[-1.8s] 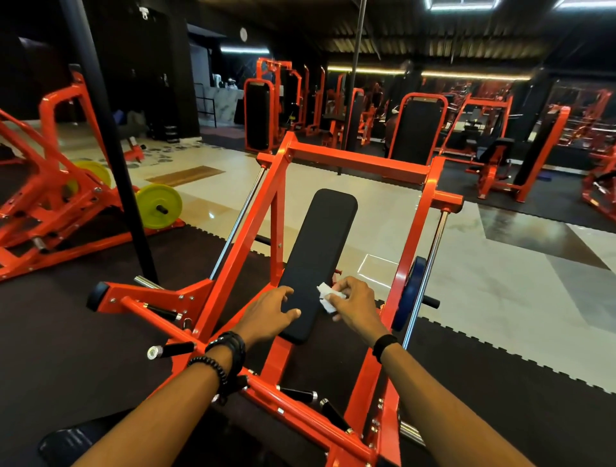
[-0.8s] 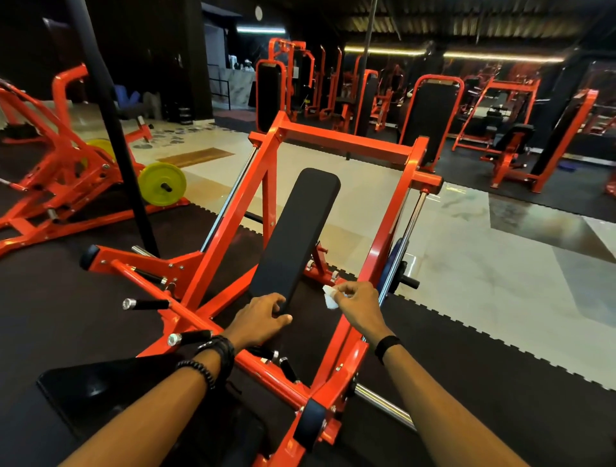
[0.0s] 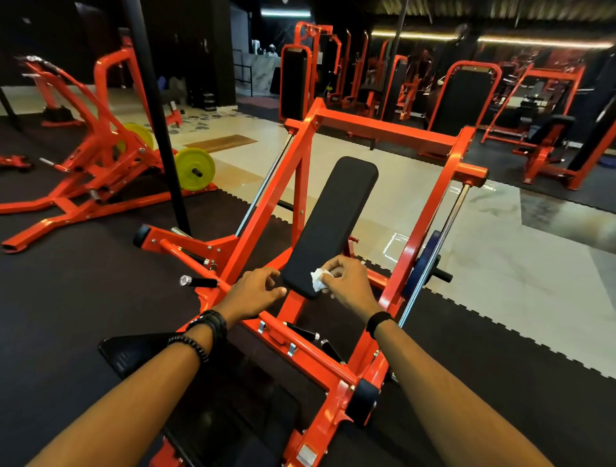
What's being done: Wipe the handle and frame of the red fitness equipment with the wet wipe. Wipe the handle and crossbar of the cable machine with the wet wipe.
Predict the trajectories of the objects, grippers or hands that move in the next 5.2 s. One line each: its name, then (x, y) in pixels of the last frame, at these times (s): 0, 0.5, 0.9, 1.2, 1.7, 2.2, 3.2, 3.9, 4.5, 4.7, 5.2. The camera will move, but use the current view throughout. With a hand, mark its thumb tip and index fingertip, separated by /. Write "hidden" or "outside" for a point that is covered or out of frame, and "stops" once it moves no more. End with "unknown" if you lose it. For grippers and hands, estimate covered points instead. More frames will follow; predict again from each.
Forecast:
white wet wipe: (320, 279) (308, 325) (325, 353) (321, 430) outside outside hidden hidden hidden hidden hidden
left hand: (283, 290)/(277, 275) (275, 333)/(272, 319) (298, 374)/(298, 353) (288, 460)/(289, 423) outside outside unknown
right hand: (321, 277)/(321, 276) (321, 327)/(309, 317) (339, 361)/(325, 348) (336, 451)/(323, 422) outside outside unknown

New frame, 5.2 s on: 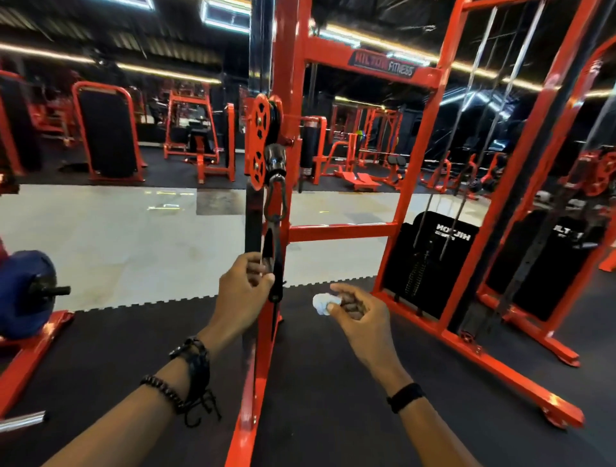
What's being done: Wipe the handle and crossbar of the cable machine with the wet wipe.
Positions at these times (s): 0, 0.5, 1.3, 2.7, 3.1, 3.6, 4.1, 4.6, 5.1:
white wet wipe: (324, 303) (298, 266) (238, 293) (269, 292) (280, 286) (295, 264) (301, 262) stops
black D-shaped cable handle: (273, 260) (266, 259) (246, 260) (266, 261) stops
left hand: (272, 270)/(261, 252) (264, 243)/(270, 235) (232, 233)/(234, 254) (250, 236)/(249, 257) (253, 237)/(253, 258) stops
right hand: (329, 303)/(330, 287) (303, 268)/(303, 257) (239, 292)/(236, 283) (272, 296)/(274, 293) (280, 290)/(283, 289) (293, 272)/(296, 270) (302, 265)/(302, 267) (298, 274)/(296, 270) (295, 276)/(294, 268)

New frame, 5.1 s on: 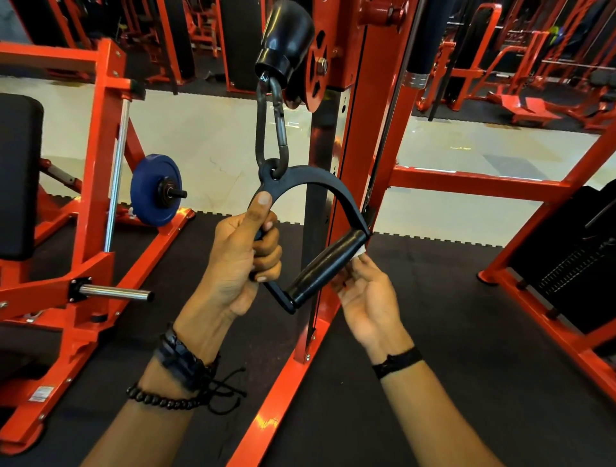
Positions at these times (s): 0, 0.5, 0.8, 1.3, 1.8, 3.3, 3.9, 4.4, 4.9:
white wet wipe: (360, 250) (341, 242) (292, 282) (344, 282) (327, 260) (354, 281) (335, 250) (361, 245) (369, 237)
black D-shaped cable handle: (308, 232) (315, 236) (313, 237) (314, 237) (316, 239) (321, 240) (318, 240) (317, 239) (302, 232)
left hand: (267, 196)/(266, 230) (273, 199)/(272, 235) (272, 199)/(271, 235) (277, 202)/(274, 238) (291, 205)/(290, 242) (296, 206)/(296, 238) (296, 206)/(296, 242) (294, 206)/(296, 240) (293, 207)/(295, 237)
right hand: (348, 262)/(348, 251) (343, 262)/(337, 240) (284, 309)/(279, 290) (328, 298)/(331, 289) (328, 270)/(330, 262) (360, 281)/(357, 251) (350, 251)/(347, 246) (366, 252)/(366, 248) (375, 243)/(376, 235)

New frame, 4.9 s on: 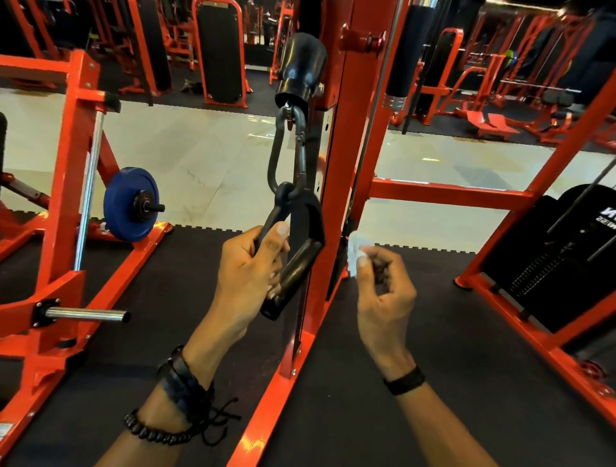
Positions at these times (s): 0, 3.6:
white wet wipe: (357, 251) (395, 90)
black D-shaped cable handle: (293, 248) (268, 246)
left hand: (283, 225)/(285, 253) outside/(391, 1)
right hand: (363, 257)/(363, 249) (420, 62)/(387, 77)

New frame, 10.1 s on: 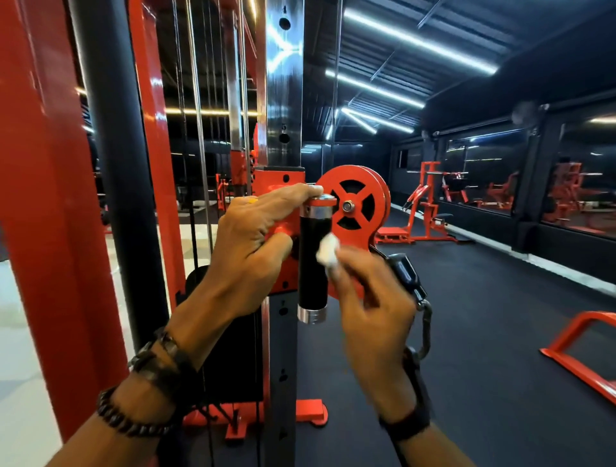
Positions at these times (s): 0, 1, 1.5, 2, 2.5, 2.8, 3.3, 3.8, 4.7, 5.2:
white wet wipe: (327, 250) (295, 281) (294, 222) (302, 298) (294, 245) (298, 237) (319, 255) (300, 214) (298, 247) (297, 265)
left hand: (282, 237)/(316, 185) (270, 225)/(309, 184) (275, 218)/(307, 182) (268, 218)/(307, 180) (270, 227)/(310, 182) (271, 225)/(309, 182) (265, 214)/(312, 181) (286, 206)/(313, 188) (256, 179)/(310, 186) (273, 203)/(311, 188)
right hand: (334, 270)/(335, 253) (321, 288)/(306, 273) (364, 182)/(300, 215) (337, 238)/(281, 272) (344, 221)/(311, 229) (345, 234)/(334, 214) (312, 265)/(324, 243) (302, 233)/(305, 225) (300, 305)/(297, 300) (313, 279)/(300, 264)

